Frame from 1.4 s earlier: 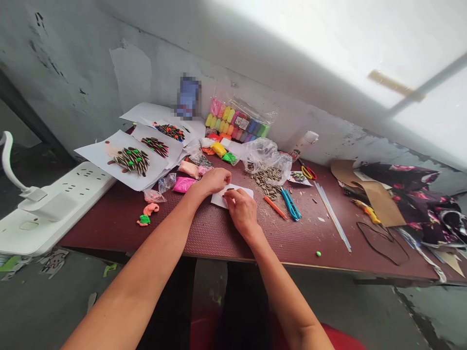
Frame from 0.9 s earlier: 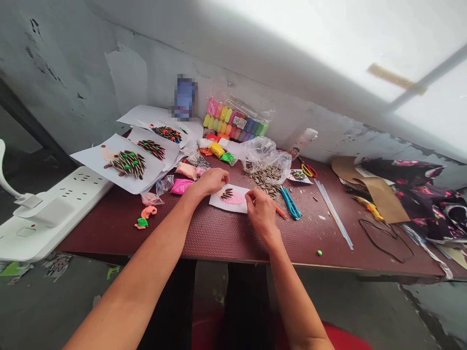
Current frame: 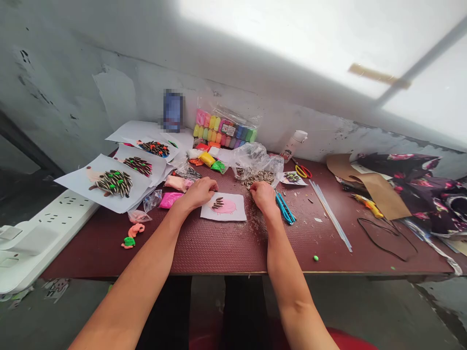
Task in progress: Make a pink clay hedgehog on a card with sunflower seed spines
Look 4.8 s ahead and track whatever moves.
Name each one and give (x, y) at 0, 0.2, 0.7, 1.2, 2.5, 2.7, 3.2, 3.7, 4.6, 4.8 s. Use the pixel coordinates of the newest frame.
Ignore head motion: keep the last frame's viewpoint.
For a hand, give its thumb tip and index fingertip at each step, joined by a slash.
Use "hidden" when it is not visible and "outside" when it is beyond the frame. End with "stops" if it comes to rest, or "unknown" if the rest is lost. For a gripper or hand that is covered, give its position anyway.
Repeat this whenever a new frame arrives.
striped sunflower seed: hidden hidden (251, 185) (246, 181) (225, 197) (223, 198) (222, 198) (221, 199) hidden hidden
right hand: (253, 189)/(250, 190) (252, 188)/(250, 190) (254, 188)/(250, 187) (248, 183)/(244, 180) (229, 196)/(225, 197) (228, 198)/(223, 198) (227, 199)/(221, 199) (227, 196)/(221, 198) (249, 186)/(244, 186) (244, 182)/(240, 181)

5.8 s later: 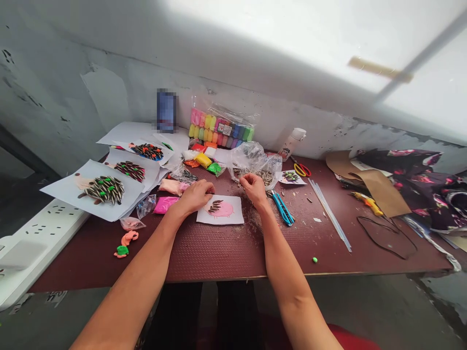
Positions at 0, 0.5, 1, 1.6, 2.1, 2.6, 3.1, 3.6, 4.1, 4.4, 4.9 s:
striped sunflower seed: (239, 179) (229, 195) (221, 201) (220, 201) (220, 203) hidden hidden hidden hidden hidden hidden
striped sunflower seed: hidden hidden hidden hidden hidden hidden hidden (237, 176) (230, 196) (224, 203) (221, 205)
right hand: (240, 178)/(239, 182) (231, 195)/(231, 196) (225, 200)/(223, 202) (224, 201)/(221, 203) (223, 202)/(222, 204) (233, 193)/(230, 195) (238, 181)/(235, 180) (236, 180)/(234, 181) (234, 196)/(230, 196) (229, 204)/(226, 205) (225, 204)/(223, 206)

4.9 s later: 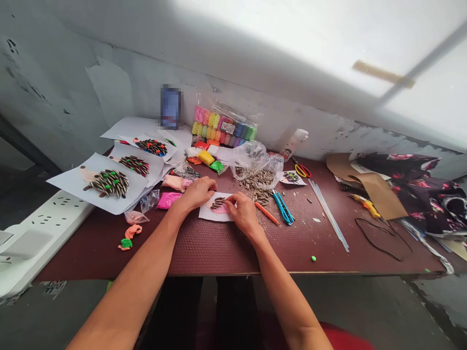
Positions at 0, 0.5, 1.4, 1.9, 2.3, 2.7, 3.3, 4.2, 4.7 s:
striped sunflower seed: hidden hidden hidden (251, 183) (240, 191) (229, 198) (228, 198) stops
right hand: (227, 202)/(225, 203) (225, 201)/(225, 203) (252, 186)/(250, 189) (253, 186)/(251, 187) (245, 191)/(242, 192) (233, 199)/(232, 200) (231, 198)/(228, 199) stops

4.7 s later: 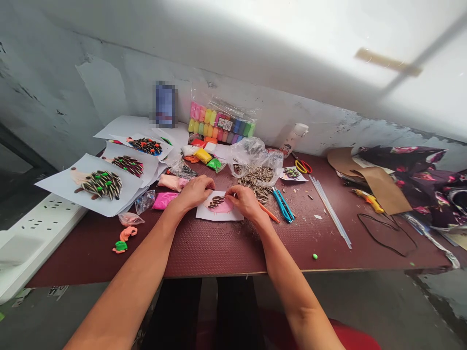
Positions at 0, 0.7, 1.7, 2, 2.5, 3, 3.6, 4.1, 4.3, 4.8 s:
striped sunflower seed: hidden hidden hidden (237, 184) (229, 194) (227, 198) (226, 198) (224, 198) hidden hidden
right hand: (229, 196)/(224, 197) (227, 197)/(221, 198) (242, 183)/(238, 183) (240, 184)/(238, 184) (234, 193)/(229, 193) (231, 197)/(228, 198) (229, 198)/(226, 199) (228, 199)/(225, 201) (233, 196)/(230, 198) (250, 182)/(246, 181)

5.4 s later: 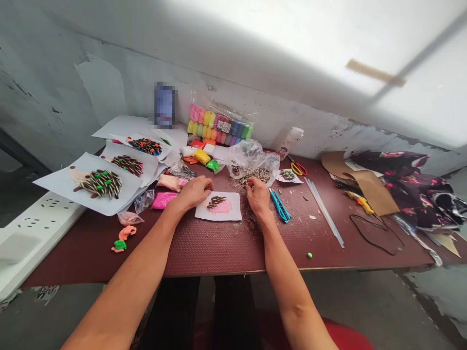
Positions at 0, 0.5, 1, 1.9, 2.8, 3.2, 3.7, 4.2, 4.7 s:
striped sunflower seed: hidden (236, 188) (240, 184) (232, 195) (222, 200) (221, 200) (221, 200) hidden hidden
right hand: (249, 186)/(245, 182) (238, 187)/(237, 188) (245, 186)/(240, 184) (236, 197)/(229, 196) (227, 201)/(222, 202) (226, 201)/(221, 202) (225, 201)/(221, 201) (253, 191)/(248, 192) (245, 186)/(244, 188)

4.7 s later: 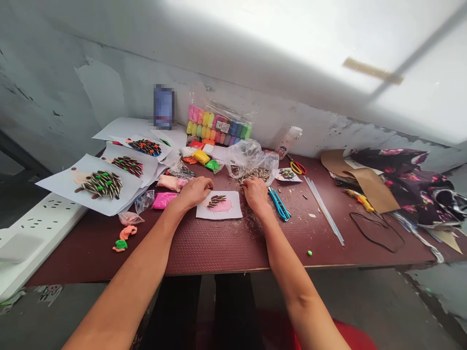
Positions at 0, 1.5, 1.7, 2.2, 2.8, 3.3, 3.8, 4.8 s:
striped sunflower seed: hidden (227, 192) (226, 193) (224, 197) (221, 198) (221, 198) (220, 198) hidden
right hand: (245, 185)/(243, 187) (231, 192)/(226, 192) (230, 194)/(227, 194) (228, 198)/(225, 199) (224, 198)/(221, 200) (223, 198)/(221, 199) (223, 198)/(221, 200) (249, 189)/(247, 189)

